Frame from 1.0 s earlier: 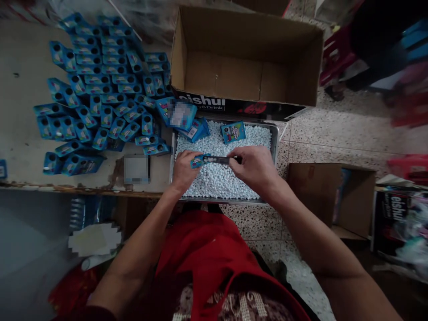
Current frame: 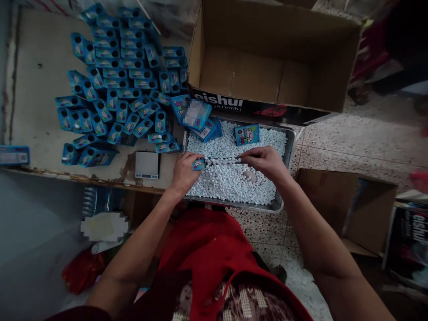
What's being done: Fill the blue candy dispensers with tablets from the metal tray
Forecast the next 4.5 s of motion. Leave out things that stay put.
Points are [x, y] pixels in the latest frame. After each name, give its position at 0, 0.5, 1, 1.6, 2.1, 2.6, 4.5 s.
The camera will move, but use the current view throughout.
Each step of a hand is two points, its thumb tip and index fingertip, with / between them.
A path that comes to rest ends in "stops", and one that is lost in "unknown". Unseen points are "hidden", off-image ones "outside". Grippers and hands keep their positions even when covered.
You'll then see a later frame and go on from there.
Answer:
narrow metal scoop: [225, 160] [262, 171] [237, 168] [247, 166] [244, 183] hidden hidden
blue candy dispenser: [199, 164] [202, 160] [202, 163] [188, 165] [173, 151] hidden [163, 161]
blue candy dispenser: [197, 114] [197, 114] [197, 114] [197, 114] [197, 114] [198, 120] [231, 163]
left hand: [197, 167]/[204, 158] [204, 166]/[205, 157] [197, 169]/[204, 159] [186, 173]/[183, 163] [180, 145]/[170, 137] [207, 137]/[195, 103] [234, 164]/[232, 150]
right hand: [242, 160]/[238, 159] [273, 172]/[270, 172] [249, 170]/[247, 168] [266, 174]/[261, 171] [253, 184]/[249, 185] unknown

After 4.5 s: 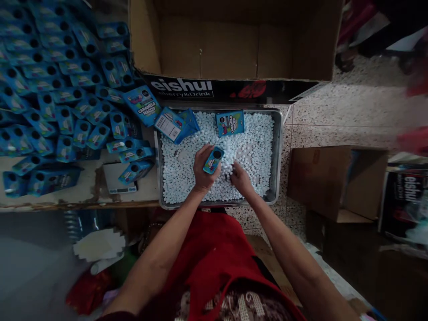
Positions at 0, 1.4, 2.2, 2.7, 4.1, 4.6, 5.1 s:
narrow metal scoop: hidden [234, 163] [222, 172] [232, 178] [207, 176] [259, 165] [257, 157]
blue candy dispenser: [213, 160] [212, 153] [198, 157] [195, 162] [188, 170] [133, 192] [136, 184]
left hand: [217, 161]/[211, 146] [219, 155]/[208, 143] [196, 164]/[201, 149] [195, 167]/[195, 154] [186, 177]/[189, 167] [138, 195]/[123, 193] [177, 123]/[170, 126]

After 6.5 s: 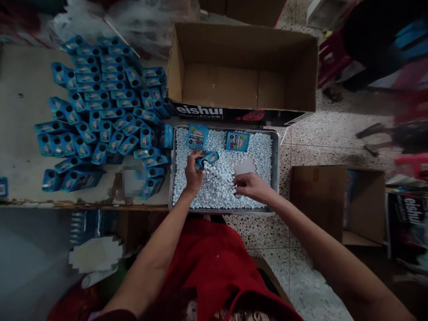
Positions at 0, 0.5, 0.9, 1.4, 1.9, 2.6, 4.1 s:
narrow metal scoop: [223, 178] [217, 172] [247, 177] [234, 171] [236, 172] [227, 179] [231, 179]
blue candy dispenser: [207, 159] [207, 163] [199, 167] [197, 169] [209, 163] stops
left hand: [204, 166]/[204, 158] [205, 172]/[221, 160] [213, 181]/[202, 156] [204, 171]/[192, 165] [215, 164]/[208, 157] [206, 166]/[211, 160] [208, 166]/[211, 159]
right hand: [238, 191]/[233, 190] [227, 173]/[226, 177] [254, 191]/[253, 190] [239, 188]/[236, 185] [239, 190]/[232, 184] [235, 194]/[235, 190] [238, 191]/[239, 189]

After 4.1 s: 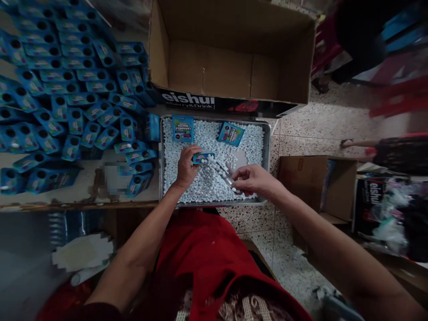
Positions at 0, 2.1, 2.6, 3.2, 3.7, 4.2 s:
narrow metal scoop: [224, 175] [240, 171] [242, 163] [229, 162] [231, 164] [213, 175]
blue candy dispenser: [203, 158] [62, 191] [77, 174] stops
blue candy dispenser: [183, 128] [183, 128] [189, 134] [195, 140] [191, 141] hidden
left hand: [199, 160]/[203, 154] [102, 172]/[89, 167] unknown
right hand: [231, 186]/[232, 185] [243, 185]/[246, 182] [251, 178]/[249, 175] [230, 174]/[229, 171] [228, 180]/[228, 176] [227, 193]/[221, 190]

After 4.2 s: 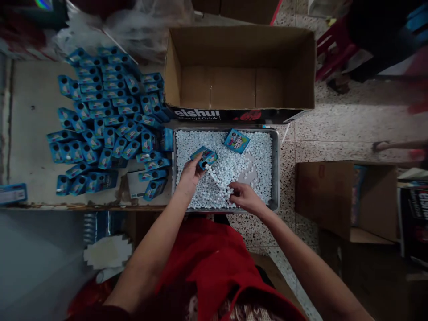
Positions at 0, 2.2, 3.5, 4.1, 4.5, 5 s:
narrow metal scoop: [219, 181] [231, 176] [234, 175] [224, 172] [223, 174] [239, 174]
blue candy dispenser: hidden [208, 155] [223, 159] [204, 159] [204, 161] [216, 159]
right hand: [232, 199]/[227, 196] [240, 194]/[235, 189] [235, 186]/[232, 183] [237, 189]/[233, 185] [234, 184]/[230, 183] [241, 188]/[239, 186]

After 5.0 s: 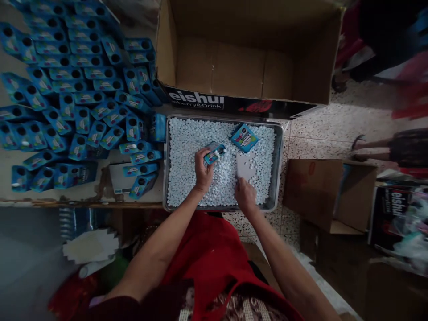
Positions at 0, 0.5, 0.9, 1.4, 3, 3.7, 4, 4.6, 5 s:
narrow metal scoop: [237, 169] [230, 174] [230, 176] [242, 182] [245, 175] [260, 142] [227, 148] [240, 166] [230, 167]
blue candy dispenser: [215, 153] [191, 154] [202, 161] [210, 162] [87, 167] stops
blue candy dispenser: [245, 137] [245, 137] [245, 137] [245, 137] [245, 137] [217, 156] [191, 156] [194, 157] [219, 155]
left hand: [214, 159]/[208, 151] [196, 160]/[193, 152] [203, 167]/[199, 158] [201, 166]/[210, 160] [180, 168]/[184, 154] [218, 172]/[216, 145] [190, 163]/[189, 141] [198, 167]/[193, 148] [222, 160]/[214, 156]
right hand: [239, 185]/[236, 182] [241, 191]/[239, 186] [245, 188]/[241, 185] [257, 192]/[249, 190] [246, 193]/[246, 188] [269, 159]/[265, 155] [236, 166]/[234, 156] [243, 185]/[241, 183] [228, 179]/[226, 173]

